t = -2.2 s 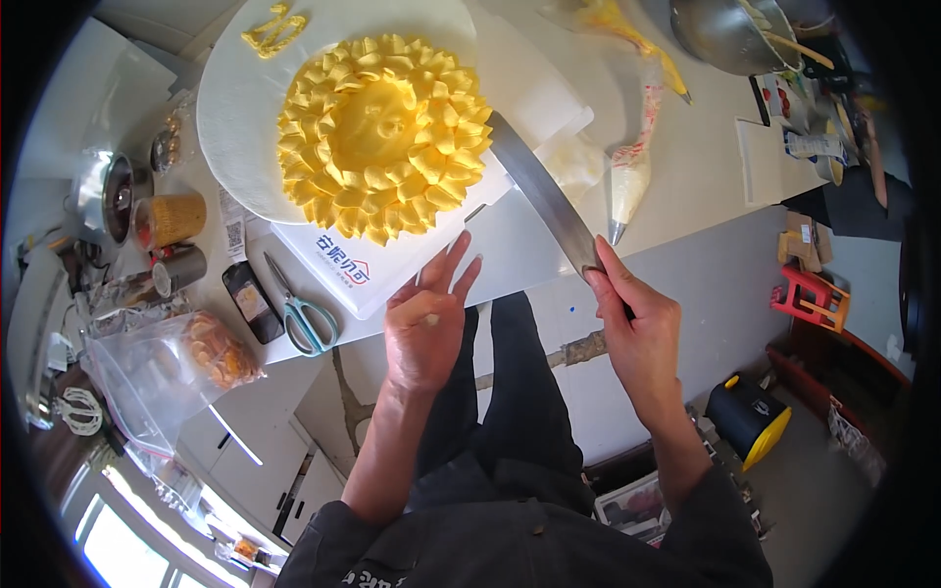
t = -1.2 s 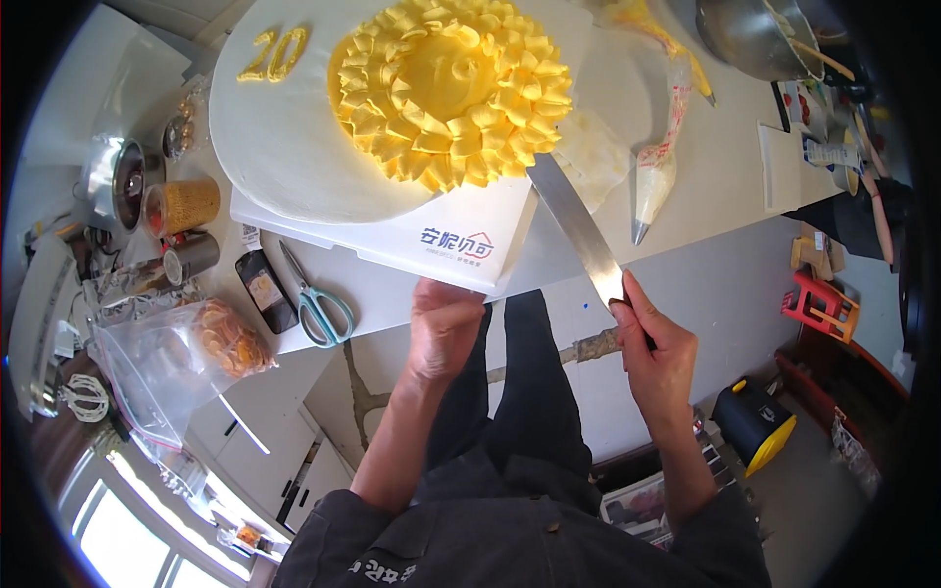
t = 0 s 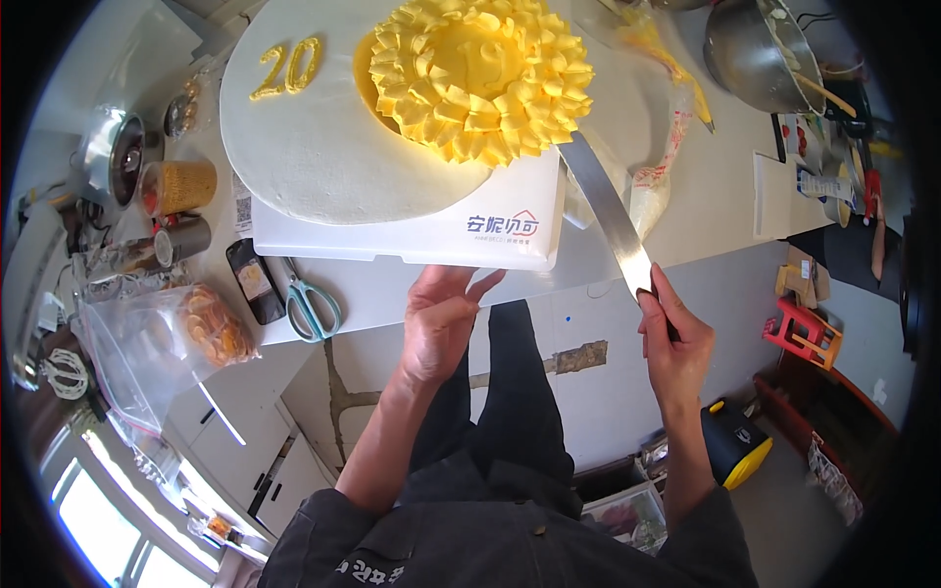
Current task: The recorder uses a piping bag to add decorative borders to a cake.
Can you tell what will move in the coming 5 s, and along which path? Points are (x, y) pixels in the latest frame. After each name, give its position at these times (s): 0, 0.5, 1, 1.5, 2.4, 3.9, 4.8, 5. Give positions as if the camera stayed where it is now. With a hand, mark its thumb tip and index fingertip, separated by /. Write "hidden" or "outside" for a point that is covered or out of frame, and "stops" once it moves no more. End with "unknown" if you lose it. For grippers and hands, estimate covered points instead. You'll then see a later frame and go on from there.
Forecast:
white and yellow flower cake on square board: (397, 100) (429, 82) (411, 83) (411, 83) (411, 83) (393, 94) (399, 96) (365, 110)
metal palette knife with black handle: (617, 228) (673, 277) (730, 194) (753, 198) (732, 180) (821, 233) stops
white wiping cloth: (591, 184) (591, 184) (591, 184) (551, 254) (629, 242) (637, 199) (709, 151) (711, 157)
left hand: (474, 314)/(468, 229) (479, 308)/(490, 261) (563, 187)/(577, 156) (487, 272)/(491, 249) (580, 279)/(570, 257) (477, 244)/(478, 231) (489, 289)/(475, 265) (386, 321)/(354, 296)
right hand: (645, 304)/(652, 275) (666, 335)/(667, 307) (676, 240)/(689, 212) (689, 249)/(704, 223) (718, 224)/(727, 204) (630, 236)/(609, 184) (712, 163)/(726, 147) (653, 157)/(661, 164)

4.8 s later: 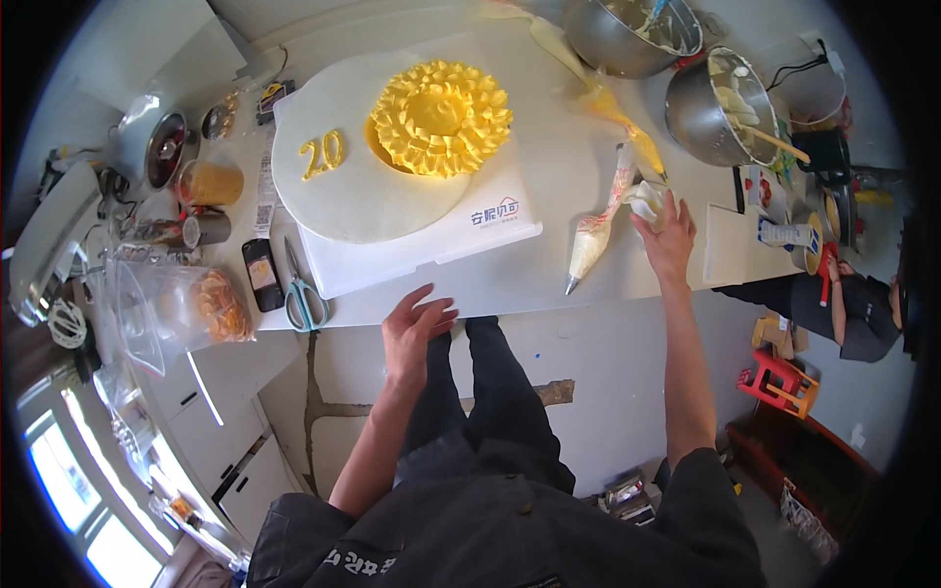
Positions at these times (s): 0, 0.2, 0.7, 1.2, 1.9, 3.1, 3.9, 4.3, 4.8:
white and yellow flower cake on square board: (385, 150) (360, 158) (381, 152) (409, 140) (412, 138) (368, 147) stops
white wiping cloth: (645, 200) (645, 206) (645, 206) (645, 206) (645, 206) (643, 202) (565, 265) (592, 245) (533, 300)
piping bag of white cream: (590, 243) (590, 243) (619, 278) (776, 245) (552, 375) (585, 201) stops
left hand: (438, 306)/(432, 288) (357, 322)/(335, 301) (365, 316)/(358, 297) (389, 316)/(387, 293) (343, 265)/(361, 245) (487, 257)/(519, 240) (528, 236)/(559, 222) (527, 241)/(564, 235) (504, 245)/(532, 234)
right hand: (649, 210)/(664, 196) (593, 206)/(604, 212) (638, 220)/(635, 233) (828, 218)/(810, 213) (688, 343)/(640, 387) (645, 227)/(651, 209) (547, 288)/(559, 262) (589, 266)/(603, 240) (548, 329)/(536, 306)

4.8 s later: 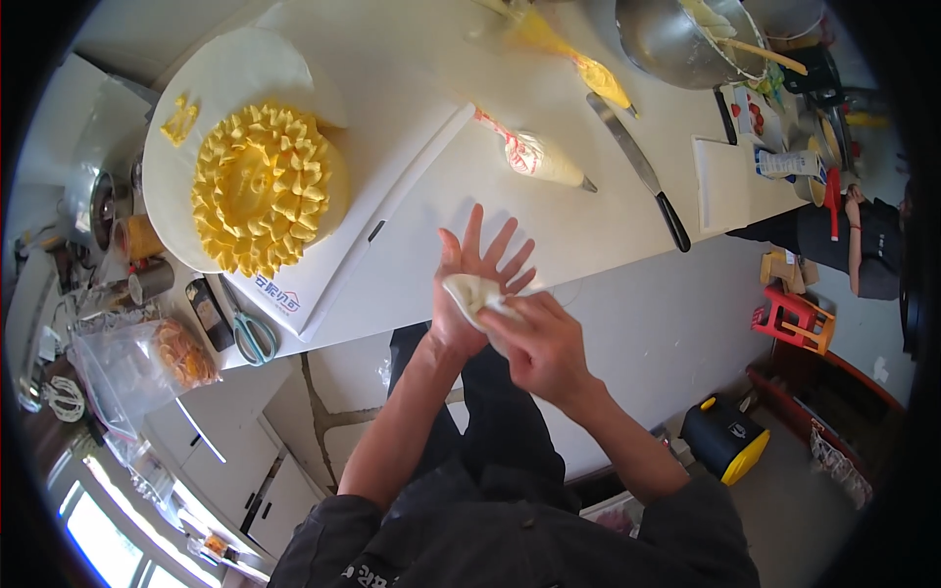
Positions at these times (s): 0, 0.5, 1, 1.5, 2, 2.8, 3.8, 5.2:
white and yellow flower cake on square board: (243, 154) (243, 154) (243, 154) (243, 154) (243, 154) (240, 171) (209, 204) (244, 158)
white wiping cloth: (482, 300) (477, 260) (448, 248) (469, 181) (608, 204) (600, 106) stops
piping bag of white cream: (540, 157) (540, 157) (540, 157) (561, 173) (656, 198) (643, 321) (565, 372) (555, 365)
left hand: (441, 233)/(483, 210) (497, 303)/(497, 276) (497, 294)/(459, 235) (497, 216)/(472, 174) (588, 242)/(599, 203) (407, 315)/(404, 290) (367, 352)/(363, 302) (297, 331)/(264, 286)
right hand: (515, 327)/(490, 304) (513, 275)/(491, 246) (484, 252)/(476, 230) (551, 153)/(558, 158) (645, 166)/(639, 171) (713, 252)/(695, 249) (602, 445)/(657, 409) (680, 338)/(606, 398)

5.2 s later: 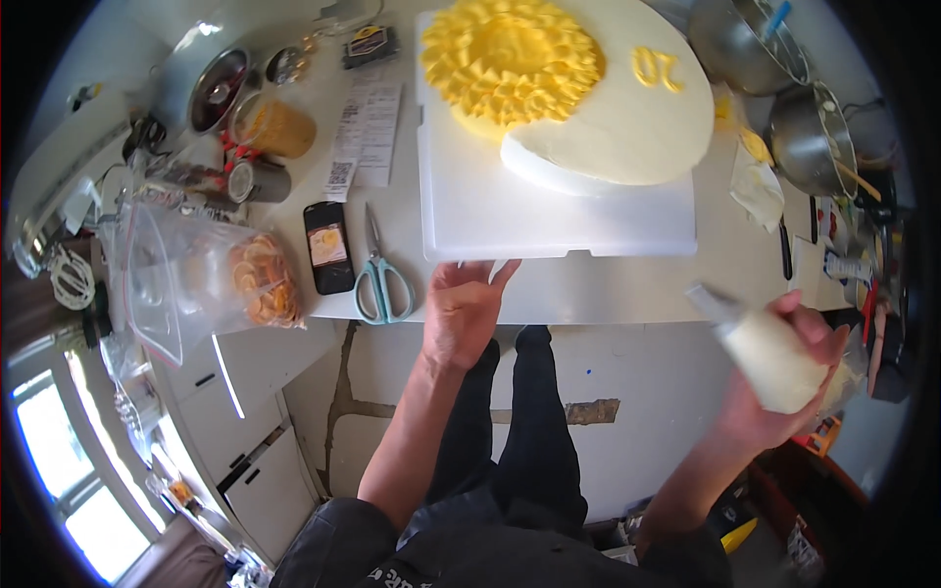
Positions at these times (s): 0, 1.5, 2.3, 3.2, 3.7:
piping bag of white cream: (773, 357) (712, 267) (713, 274) (722, 263) (727, 254)
left hand: (492, 293)/(475, 230) (600, 294)/(606, 239) (602, 288)/(608, 245) (597, 283)/(594, 230) (593, 282)/(590, 222)
right hand: (840, 341)/(822, 365) (792, 265)/(747, 284) (796, 274)/(747, 292) (807, 272)/(758, 277) (798, 253)/(760, 271)

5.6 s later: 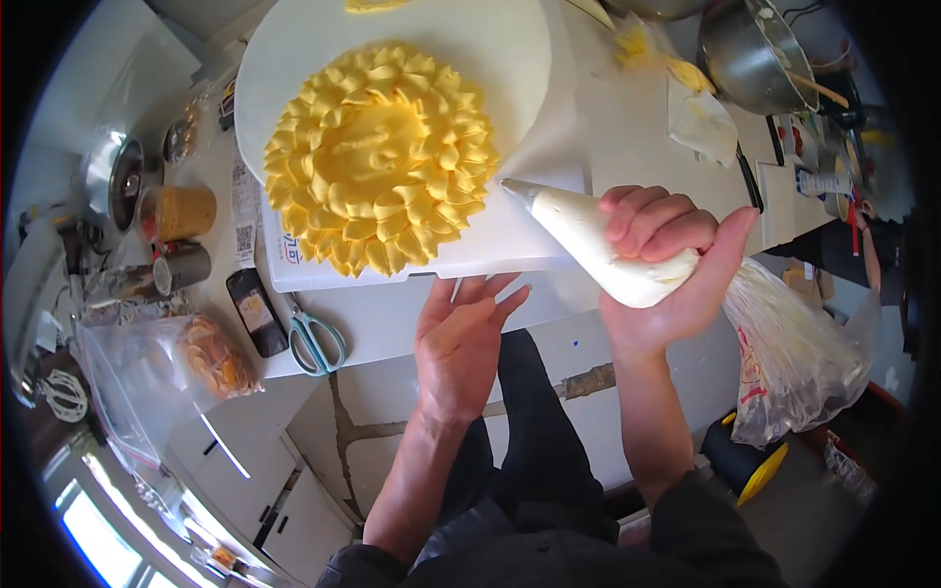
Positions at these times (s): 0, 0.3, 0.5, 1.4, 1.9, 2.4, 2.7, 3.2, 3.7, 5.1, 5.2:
white and yellow flower cake on square board: (390, 106) (388, 110) (389, 110) (393, 111) (395, 112) (401, 111) (404, 109) (413, 105) (415, 105) (423, 106) (425, 108)
piping bag of white cream: (617, 250) (616, 242) (615, 241) (631, 236) (627, 233) (634, 226) (638, 224) (644, 220) (647, 222) (657, 231) (661, 224)
right hand: (754, 233)/(662, 266) (746, 224)/(654, 251) (748, 220)/(656, 249) (755, 199)/(680, 248) (752, 192)/(678, 242) (753, 185)/(686, 232) (756, 182)/(689, 238) (757, 179)/(695, 232) (757, 176)/(698, 232) (760, 178)/(708, 240) (761, 176)/(710, 235)

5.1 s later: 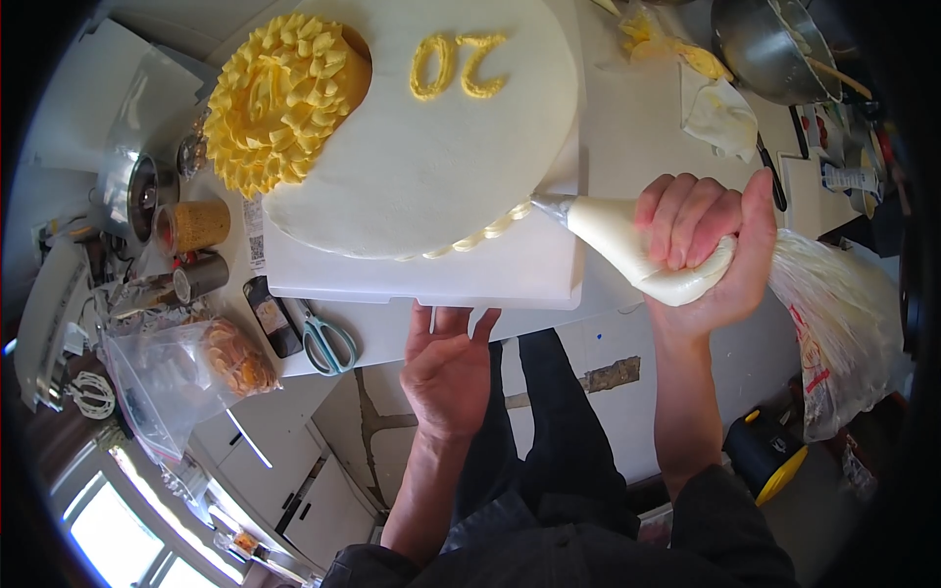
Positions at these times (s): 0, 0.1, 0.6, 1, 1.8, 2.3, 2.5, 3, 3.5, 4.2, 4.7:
white and yellow flower cake on square board: (409, 118) (411, 119) (409, 120) (408, 125) (403, 131) (402, 131) (400, 134) (399, 136) (394, 140) (390, 141) (388, 148)
piping bag of white cream: (650, 251) (655, 243) (656, 248) (656, 252) (656, 259) (657, 258) (652, 249) (653, 239) (647, 236) (645, 238) (641, 229)
left hand: (462, 347)/(437, 275) (465, 348)/(438, 274) (467, 355)/(443, 280) (472, 363)/(451, 288) (464, 386)/(428, 297) (461, 383)/(429, 294) (459, 380)/(422, 289) (457, 376)/(423, 285) (455, 375)/(424, 285) (452, 373)/(418, 283) (456, 382)/(428, 291)

